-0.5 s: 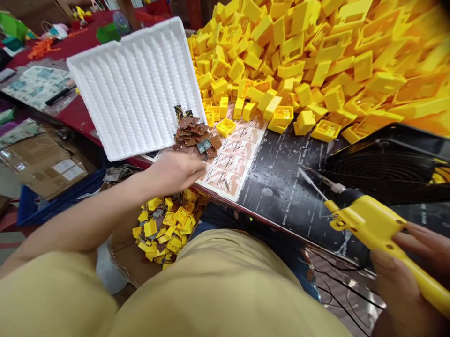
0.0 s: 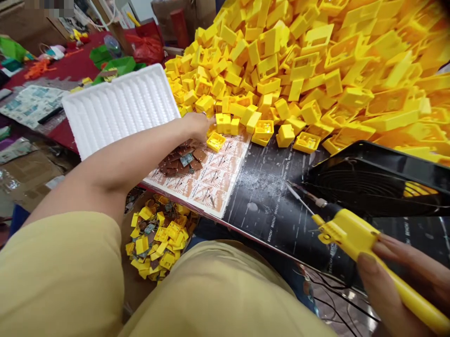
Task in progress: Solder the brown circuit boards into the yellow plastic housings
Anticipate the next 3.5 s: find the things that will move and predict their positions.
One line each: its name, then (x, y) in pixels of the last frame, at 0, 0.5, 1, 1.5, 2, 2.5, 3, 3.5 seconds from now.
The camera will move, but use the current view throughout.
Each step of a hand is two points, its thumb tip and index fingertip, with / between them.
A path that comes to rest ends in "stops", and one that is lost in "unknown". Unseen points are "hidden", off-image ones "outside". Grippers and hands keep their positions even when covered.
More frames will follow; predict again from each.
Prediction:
yellow soldering gun: hidden hidden (301, 198) (258, 186) (270, 197) (286, 198) (292, 193) (267, 184)
yellow plastic housing: (216, 141) (244, 194) (240, 198) (242, 198) (258, 209) (262, 208) stops
yellow plastic housing: hidden (264, 214) (277, 218) (276, 219) (273, 219) (272, 219) (272, 214) (281, 221)
brown and green circuit board: hidden hidden hidden hidden hidden hidden (138, 86) (232, 209)
left hand: (210, 142)/(218, 130) (228, 198)/(253, 191) (231, 205)/(254, 183) (227, 203)/(228, 183) (215, 203)/(222, 188) (167, 139)/(177, 130) (134, 81)/(145, 97) (234, 199)/(250, 202)

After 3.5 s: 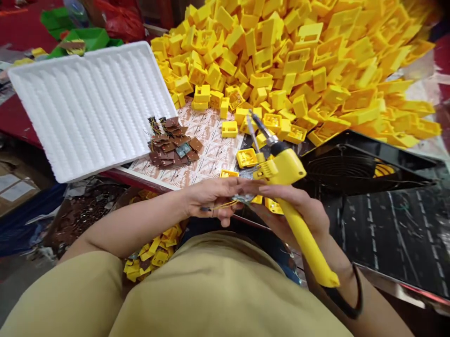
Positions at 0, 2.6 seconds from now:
yellow soldering gun: (281, 168) (299, 231)
yellow plastic housing: (229, 176) (246, 194)
left hand: (249, 185)/(257, 189) (229, 193)/(228, 195)
right hand: (252, 203)/(261, 191) (305, 254)/(305, 230)

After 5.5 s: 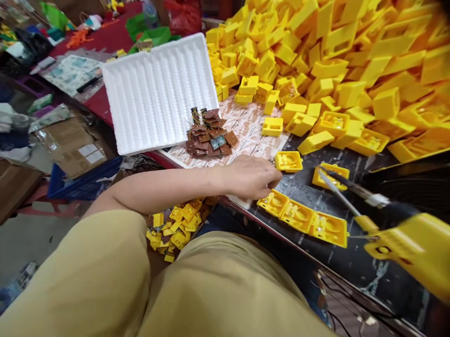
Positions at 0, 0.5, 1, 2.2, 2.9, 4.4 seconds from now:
yellow soldering gun: hidden hidden outside outside (423, 216) hidden
brown and green circuit board: hidden (195, 75) (292, 209) (294, 228) (285, 233) hidden
left hand: (267, 187)/(268, 190) (195, 61)/(200, 70) (323, 214)/(291, 208) (353, 229)/(324, 220) (321, 228)/(309, 224) (284, 192)/(284, 195)

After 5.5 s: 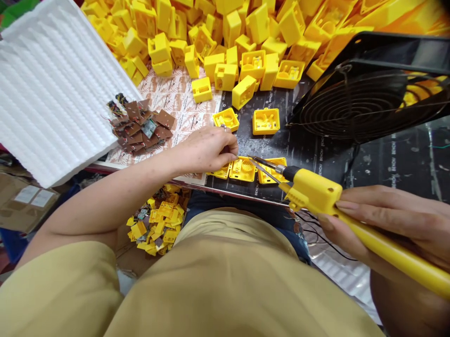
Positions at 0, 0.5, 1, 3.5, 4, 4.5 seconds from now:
yellow soldering gun: (314, 192) (323, 193) (302, 203) (283, 146) (285, 144) (286, 143)
yellow plastic housing: (272, 169) (272, 169) (272, 169) (256, 173) (262, 175) (268, 177)
left hand: (229, 156)/(230, 159) (229, 159)/(227, 166) (230, 164)/(226, 170) (162, 121)/(157, 97) (52, 51)/(132, 91) (196, 157)/(200, 170)
right hand: (312, 221)/(319, 208) (332, 213)/(358, 170) (316, 230)/(317, 222) (247, 187)/(254, 164) unknown

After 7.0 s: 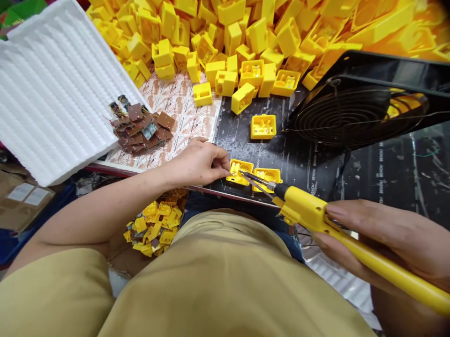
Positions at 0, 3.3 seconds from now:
yellow plastic housing: (240, 172) (232, 170)
left hand: (225, 173)/(223, 174) (215, 158)/(216, 159)

